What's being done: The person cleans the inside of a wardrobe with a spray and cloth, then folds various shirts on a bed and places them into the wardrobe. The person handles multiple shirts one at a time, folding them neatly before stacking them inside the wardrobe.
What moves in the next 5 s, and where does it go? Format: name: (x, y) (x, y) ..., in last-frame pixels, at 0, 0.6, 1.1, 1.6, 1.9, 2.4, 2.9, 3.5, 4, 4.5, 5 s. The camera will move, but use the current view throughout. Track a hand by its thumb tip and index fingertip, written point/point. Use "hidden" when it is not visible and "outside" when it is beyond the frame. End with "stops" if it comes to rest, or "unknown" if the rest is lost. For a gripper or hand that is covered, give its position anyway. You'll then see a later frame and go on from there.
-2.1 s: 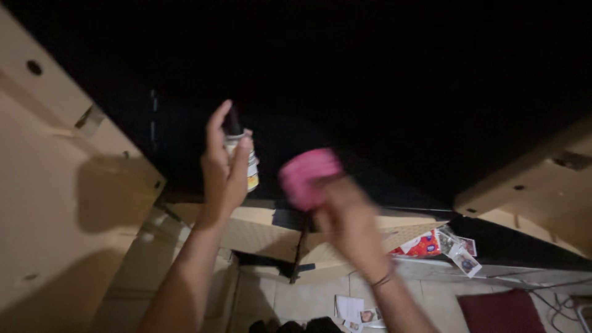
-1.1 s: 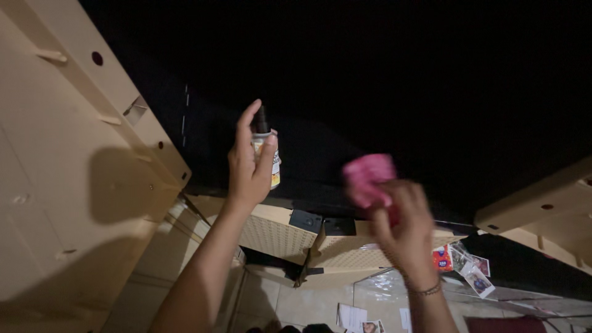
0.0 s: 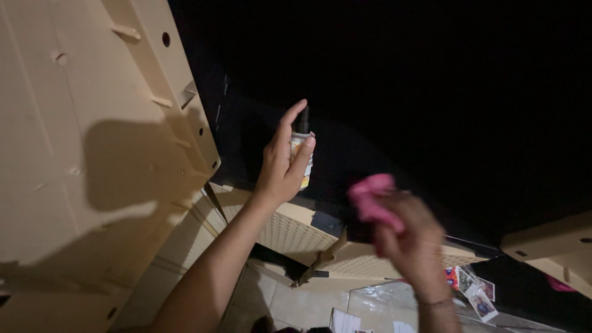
small spray bottle with black nozzle: (302, 151) (300, 150) (301, 154) (299, 155) (296, 155) (297, 160) (299, 164) (300, 158) (294, 154) (273, 168) (248, 205)
pink striped cloth: (375, 201) (344, 211) (353, 200) (369, 197) (420, 176) (428, 156) (314, 133) (437, 165) (385, 171) (344, 153) (350, 104)
left hand: (311, 139)/(302, 104) (308, 138)/(298, 103) (309, 143)/(300, 109) (306, 146)/(298, 112) (305, 147)/(296, 113) (303, 150)/(293, 116) (309, 153)/(295, 117) (310, 149)/(295, 111) (303, 144)/(292, 107) (285, 160)/(281, 123) (259, 200)/(258, 167)
right hand: (377, 218)/(368, 199) (345, 234)/(339, 214) (362, 223)/(360, 200) (374, 209)/(369, 197) (416, 178)/(414, 164) (409, 167)/(409, 149) (315, 159)/(308, 134) (430, 179)/(420, 159) (388, 197)/(388, 174) (350, 175)/(343, 151) (339, 109)/(337, 102)

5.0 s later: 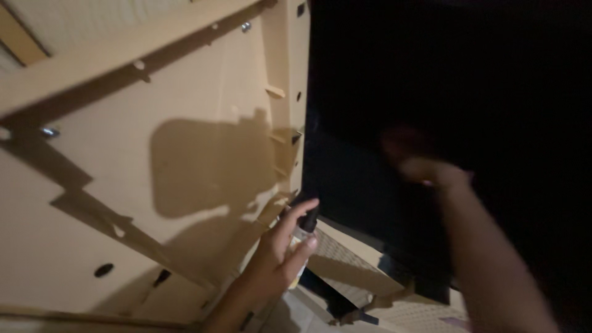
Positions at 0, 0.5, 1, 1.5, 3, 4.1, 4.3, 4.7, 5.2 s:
small spray bottle with black nozzle: (302, 242) (292, 207) (287, 195) (282, 204) (304, 194) (362, 179) (360, 179) (362, 182) (362, 187)
pink striped cloth: (403, 145) (308, 184) (343, 156) (306, 176) (325, 195) (430, 241) (429, 259) (453, 240) (482, 256)
left hand: (314, 240)/(314, 204) (300, 203)/(299, 164) (293, 188)/(291, 154) (288, 196)/(286, 164) (311, 185)/(306, 152) (373, 175)/(367, 140) (372, 176)/(365, 140) (374, 178)/(368, 143) (375, 182)/(369, 147)
right hand: (393, 149)/(389, 142) (311, 204)/(301, 190) (339, 170)/(338, 150) (316, 192)/(300, 183) (324, 221)/(321, 196) (433, 260)/(422, 236) (439, 269)/(425, 262) (448, 252)/(448, 233) (518, 239)/(517, 213)

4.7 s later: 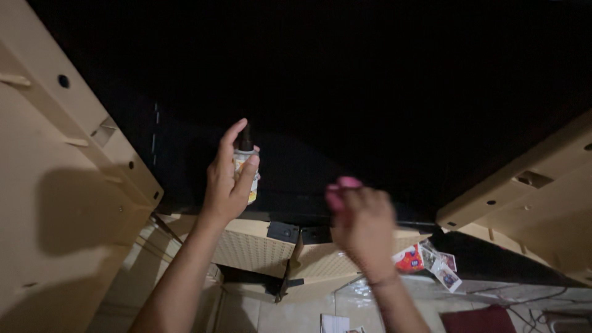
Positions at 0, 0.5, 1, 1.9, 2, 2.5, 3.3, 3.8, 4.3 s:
small spray bottle with black nozzle: (245, 165) (247, 169) (249, 166) (251, 171) stops
pink striped cloth: (343, 196) (370, 203) (373, 208) (299, 147) (277, 155) (397, 171) (392, 203) (410, 214) (389, 209)
left hand: (254, 157)/(242, 125) (257, 161)/(244, 128) (256, 160)/(244, 124) (260, 166)/(247, 129) stops
right hand: (342, 208)/(339, 191) (391, 182)/(390, 159) (361, 205)/(372, 182) (289, 162)/(299, 142) (273, 175)/(275, 147) (376, 180)/(382, 159) (379, 219)/(391, 195) (399, 226)/(420, 205) (379, 220)/(397, 192)

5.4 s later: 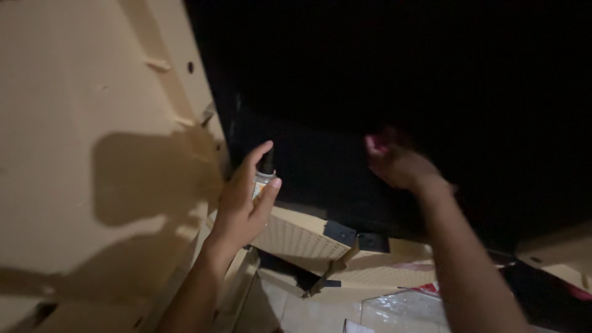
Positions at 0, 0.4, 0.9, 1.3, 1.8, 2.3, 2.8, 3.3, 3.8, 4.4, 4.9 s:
small spray bottle with black nozzle: (264, 186) (255, 179) (253, 180) (248, 183) (258, 187) (271, 175) (319, 148) (317, 143) (317, 149) (352, 150) (368, 161)
pink striped cloth: (383, 148) (279, 183) (350, 155) (347, 170) (349, 111) (291, 167) (410, 161) (449, 124) (319, 110) (398, 182) (398, 180)
left hand: (276, 180)/(267, 145) (267, 173)/(256, 141) (267, 178)/(258, 143) (263, 178)/(255, 144) (272, 186)/(265, 150) (286, 172)/(277, 137) (336, 144)/(330, 107) (337, 136)/(326, 98) (332, 144)/(323, 105) (370, 150)/(367, 106) (385, 159)/(386, 116)
right hand: (370, 162)/(371, 145) (266, 184)/(264, 172) (338, 159)/(343, 151) (349, 176)/(349, 179) (339, 112)/(347, 111) (289, 170)/(283, 157) (409, 172)/(404, 154) (429, 120)/(429, 114) (318, 146)/(316, 126) (409, 195)/(388, 179) (399, 191)/(403, 158)

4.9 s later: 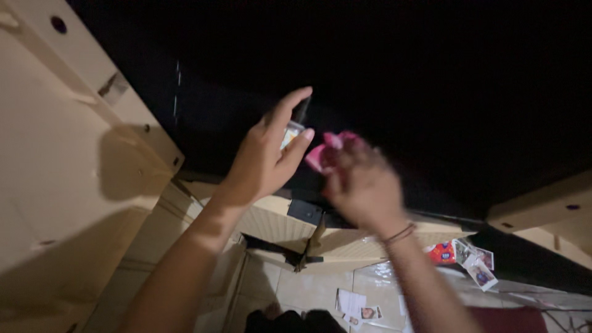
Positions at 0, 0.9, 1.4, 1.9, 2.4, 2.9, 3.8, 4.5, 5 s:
small spray bottle with black nozzle: (292, 135) (263, 165) (291, 156) (252, 161) (246, 155) (242, 166) (300, 99) (284, 95) (262, 102)
pink striped cloth: (331, 154) (368, 190) (403, 181) (382, 136) (286, 164) (383, 119) (419, 117) (376, 76) (277, 147)
left hand: (309, 132)/(304, 89) (280, 160)/(273, 119) (300, 159)/(299, 115) (265, 160)/(253, 110) (264, 152)/(250, 99) (258, 164)/(245, 114) (313, 96)/(296, 49) (300, 90)/(281, 43) (275, 90)/(248, 52)
right hand: (334, 165)/(334, 132) (361, 205)/(369, 173) (402, 182)/(414, 167) (367, 135)/(376, 138) (286, 176)/(272, 160) (371, 115)/(375, 118) (361, 112)/(364, 110) (347, 103)/(349, 93) (279, 154)/(267, 139)

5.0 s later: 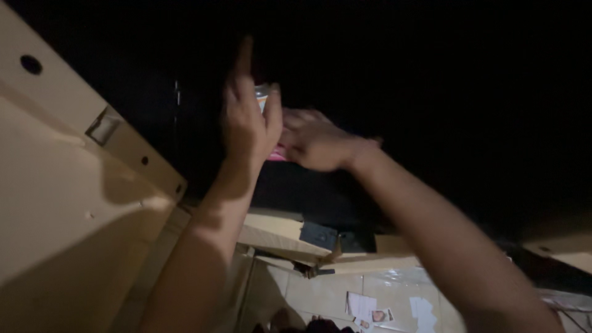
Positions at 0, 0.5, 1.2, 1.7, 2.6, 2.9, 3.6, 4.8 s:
small spray bottle with black nozzle: (262, 98) (249, 109) (258, 152) (373, 182) outside outside hidden (510, 252)
pink striped cloth: (281, 143) (389, 132) (283, 162) (435, 186) outside outside outside (517, 274)
left hand: (275, 84)/(244, 45) (265, 100)/(228, 52) (280, 144)/(248, 83) (402, 186)/(395, 121) outside outside outside outside/(563, 307)
right hand: (283, 151)/(270, 136) (382, 147)/(377, 128) (292, 184)/(280, 171) (442, 205)/(436, 180) outside outside outside outside

